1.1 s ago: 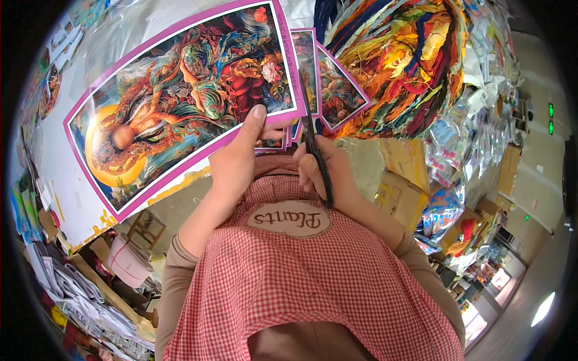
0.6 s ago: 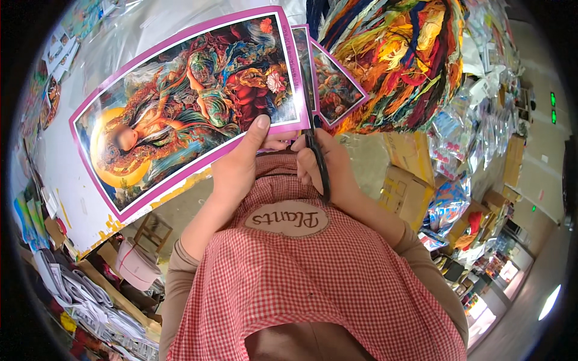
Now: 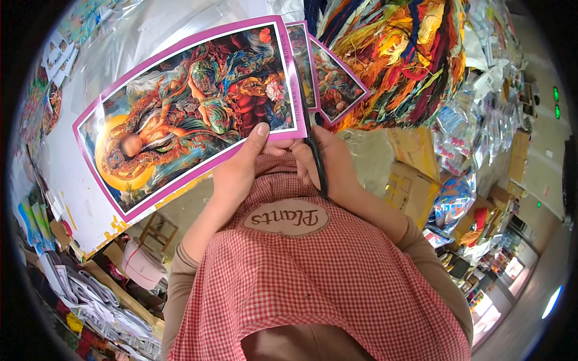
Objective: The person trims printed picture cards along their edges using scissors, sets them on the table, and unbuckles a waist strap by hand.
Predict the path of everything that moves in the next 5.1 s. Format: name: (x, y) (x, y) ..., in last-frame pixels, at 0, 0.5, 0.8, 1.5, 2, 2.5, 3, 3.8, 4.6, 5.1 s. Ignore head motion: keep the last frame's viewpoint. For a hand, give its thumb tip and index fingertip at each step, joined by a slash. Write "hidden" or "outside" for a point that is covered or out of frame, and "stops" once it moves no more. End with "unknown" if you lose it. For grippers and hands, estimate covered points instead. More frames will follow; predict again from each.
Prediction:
purple-bordered picture card: (193, 116) (198, 117) (197, 116) (201, 121) (204, 122) (227, 61) (281, 44) stops
black scissors: (311, 143) (311, 142) (311, 141) (315, 130) (319, 121) (334, 96) (308, 65) (283, 55) stops
left hand: (262, 125)/(278, 131) (266, 132)/(281, 140) (267, 132)/(280, 139) (272, 139)/(286, 149) (277, 139)/(283, 153) (263, 99)/(263, 110) (228, 114)/(224, 117) (225, 224)/(222, 224) (296, 193)/(302, 170) (297, 182)/(296, 165)
right hand: (293, 142)/(293, 144) (293, 137)/(292, 140) (295, 136)/(291, 138) (304, 126)/(298, 133) (311, 117)/(299, 126) (320, 95)/(321, 104) (309, 81)/(320, 71) (330, 143)/(325, 129) (330, 186)/(313, 173) (316, 181)/(311, 164)

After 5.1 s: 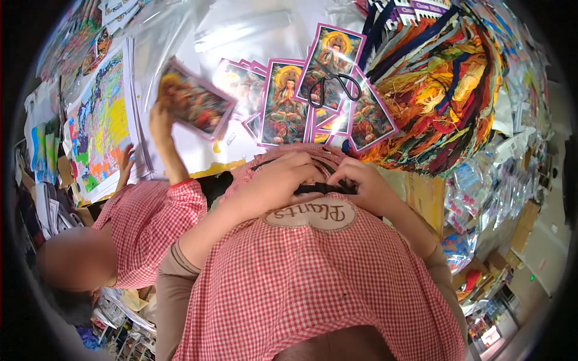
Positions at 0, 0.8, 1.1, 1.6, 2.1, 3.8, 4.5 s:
black waist pouch with buckle strap: (323, 189) (306, 189) (315, 189) (331, 196) (331, 195) (202, 164) (234, 116)
left hand: (316, 196)/(320, 182) (283, 202)/(286, 176) (296, 200)/(301, 179) (320, 203)/(321, 188) (322, 200)/(325, 185) (176, 119)/(180, 115) (230, 225)/(227, 224)
right hand: (333, 200)/(332, 184) (349, 200)/(349, 190) (337, 201)/(332, 186) (336, 206)/(340, 192) (337, 205)/(339, 193) unknown

